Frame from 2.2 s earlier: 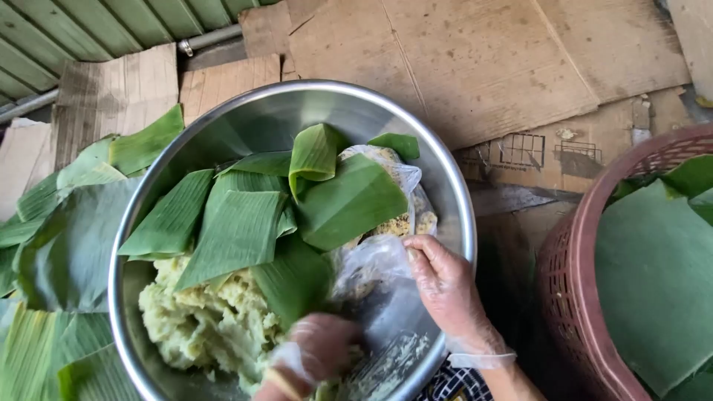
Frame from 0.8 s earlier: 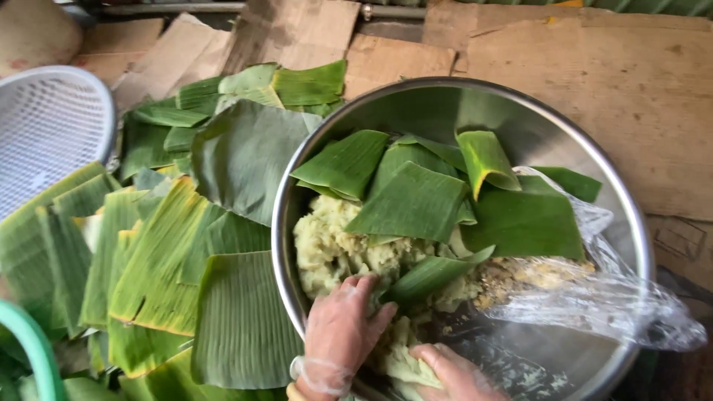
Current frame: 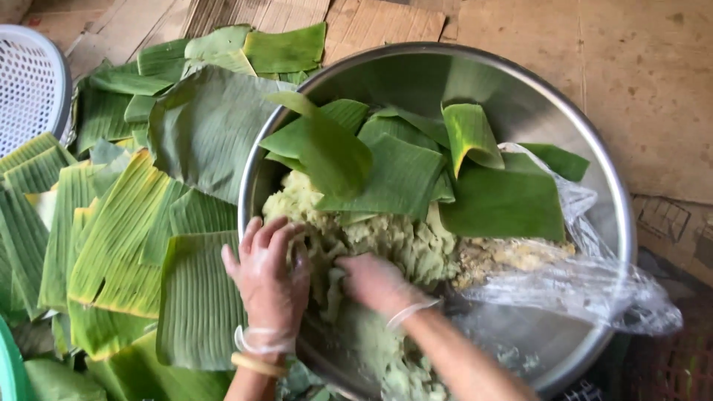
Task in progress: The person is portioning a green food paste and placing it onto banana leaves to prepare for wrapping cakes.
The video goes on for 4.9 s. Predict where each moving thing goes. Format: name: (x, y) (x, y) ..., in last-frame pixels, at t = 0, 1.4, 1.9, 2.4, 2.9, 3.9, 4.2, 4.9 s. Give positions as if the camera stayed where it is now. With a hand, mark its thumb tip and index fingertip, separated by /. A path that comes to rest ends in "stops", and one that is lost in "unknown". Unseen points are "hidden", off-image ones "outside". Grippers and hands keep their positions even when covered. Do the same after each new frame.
curved banana leaf piece: (330, 151) (310, 131) stops
left hand: (304, 248)/(302, 227) (310, 252)/(312, 242) stops
right hand: (359, 281)/(333, 269) (422, 317)/(406, 298) (491, 312)/(473, 280) (446, 321)/(452, 332) (498, 282)/(496, 299) (374, 295)/(339, 277) (371, 332)/(356, 315) (394, 316)/(399, 329)

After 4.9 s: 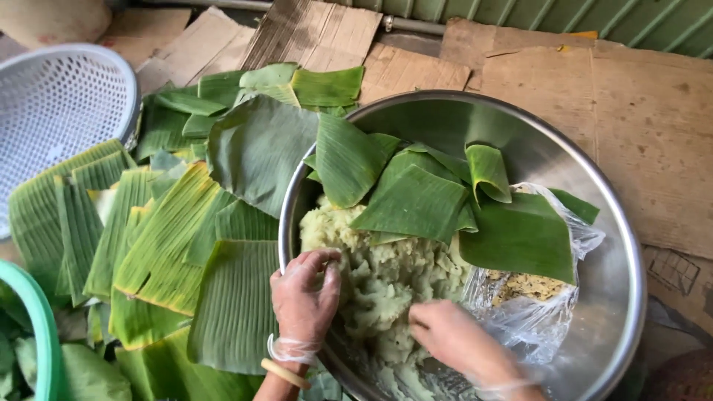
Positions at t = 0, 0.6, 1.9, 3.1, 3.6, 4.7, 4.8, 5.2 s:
portion of green paste: hidden hidden hidden (395, 324) (389, 313) (390, 313) (385, 308) (404, 312)
left hand: (334, 266)/(342, 258) (335, 261)/(339, 255) (400, 306)/(412, 303) (392, 293)/(407, 269) (396, 288)/(399, 285) (403, 297)/(408, 288) (400, 293)/(404, 289) (375, 278)/(411, 272)
right hand: (410, 337)/(414, 349) (374, 374)/(368, 356) unknown

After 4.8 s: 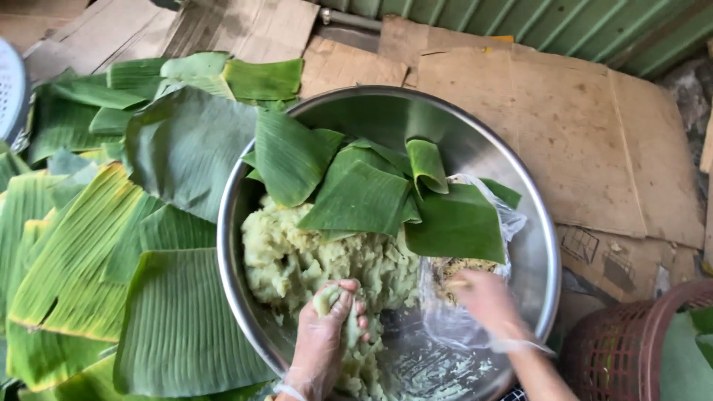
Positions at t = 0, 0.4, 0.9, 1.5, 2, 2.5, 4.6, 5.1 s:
square banana leaf piece: (360, 202) (360, 202) (360, 202) (360, 202) (360, 202) (360, 202) (324, 256) (318, 300)
portion of green paste: (338, 309) (357, 310) (337, 308) (341, 307) (318, 304) (336, 304) hidden (326, 318)
left hand: (352, 292)/(355, 287) (326, 280)/(362, 270) (314, 284)/(339, 278) (316, 283)/(344, 254) (297, 271)/(316, 267) (323, 276)/(329, 264) (311, 237)/(317, 212) (271, 282)/(307, 266)
right hand: (457, 293)/(449, 287) (380, 314)/(373, 302) (349, 314)/(344, 298) (346, 316)/(340, 281) (360, 346)/(358, 338) unknown

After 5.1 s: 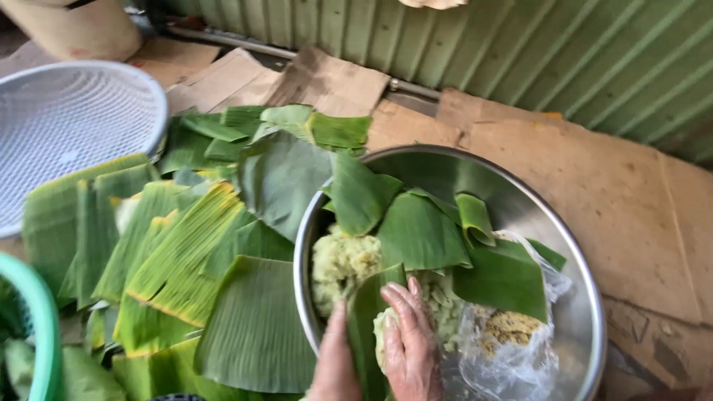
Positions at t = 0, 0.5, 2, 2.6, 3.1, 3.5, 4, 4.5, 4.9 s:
square banana leaf piece: (373, 323) (382, 305) (385, 312) (397, 317) (375, 354) (376, 353) (383, 352) (395, 327) (397, 331)
portion of green paste: (385, 336) (372, 315) (373, 335) hidden hidden hidden hidden hidden (390, 342)
left hand: (340, 298)/(367, 290) (347, 290)/(365, 297) (357, 291)/(387, 305) (387, 313)/(393, 290) (371, 299)/(378, 312) (360, 292)/(368, 309) (372, 296)/(371, 312) (368, 294)/(405, 297) (361, 296)/(395, 304)
right hand: (390, 318)/(386, 290) outside/(361, 328) (402, 334)/(401, 335) (405, 341)/(402, 316) (381, 353)/(373, 347) (380, 349)/(376, 337) (378, 373)/(378, 344) (413, 340)/(425, 324) (425, 336)/(419, 333)

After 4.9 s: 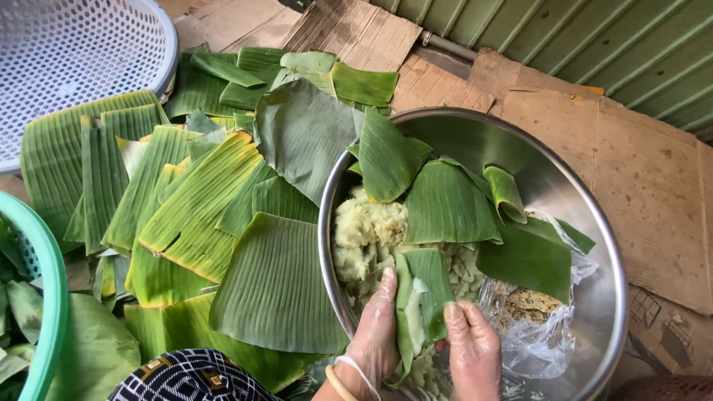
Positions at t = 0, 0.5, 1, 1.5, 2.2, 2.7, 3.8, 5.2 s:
square banana leaf piece: (421, 303) (418, 310) (438, 327) (432, 346) (436, 363) (427, 307) (414, 329) (405, 317)
portion of green paste: (414, 314) (419, 323) (423, 333) (428, 343) (424, 363) hidden hidden hidden
left hand: (389, 266)/(422, 277) (399, 275)/(443, 286) (426, 299)/(443, 313) (426, 285)/(461, 325) (441, 300)/(473, 337) (424, 287)/(428, 280) (401, 269)/(405, 281) (411, 271)/(411, 282)
right hand: (451, 311)/(442, 307) (434, 328)/(435, 291) (437, 318)/(434, 312) (438, 349)/(436, 304) (450, 340)/(446, 338) (460, 337)/(453, 330) (420, 323)/(397, 305) (395, 348)/(399, 298)

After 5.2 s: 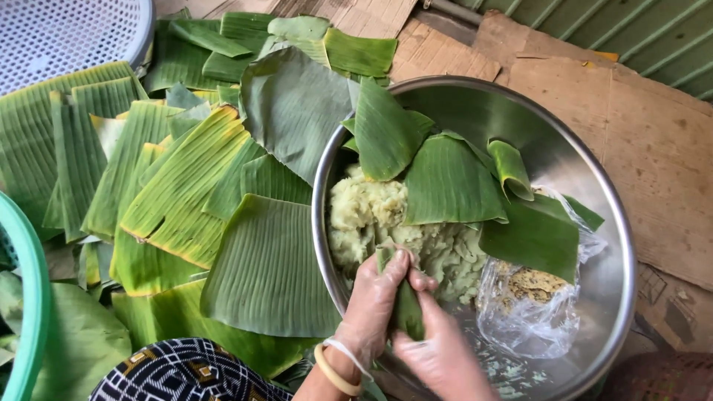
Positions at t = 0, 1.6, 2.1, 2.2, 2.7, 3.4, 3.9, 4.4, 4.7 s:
portion of green paste: hidden hidden hidden hidden hidden hidden (394, 277) (396, 281) (407, 286)
left hand: (410, 251)/(410, 263) outside/(369, 359) unknown

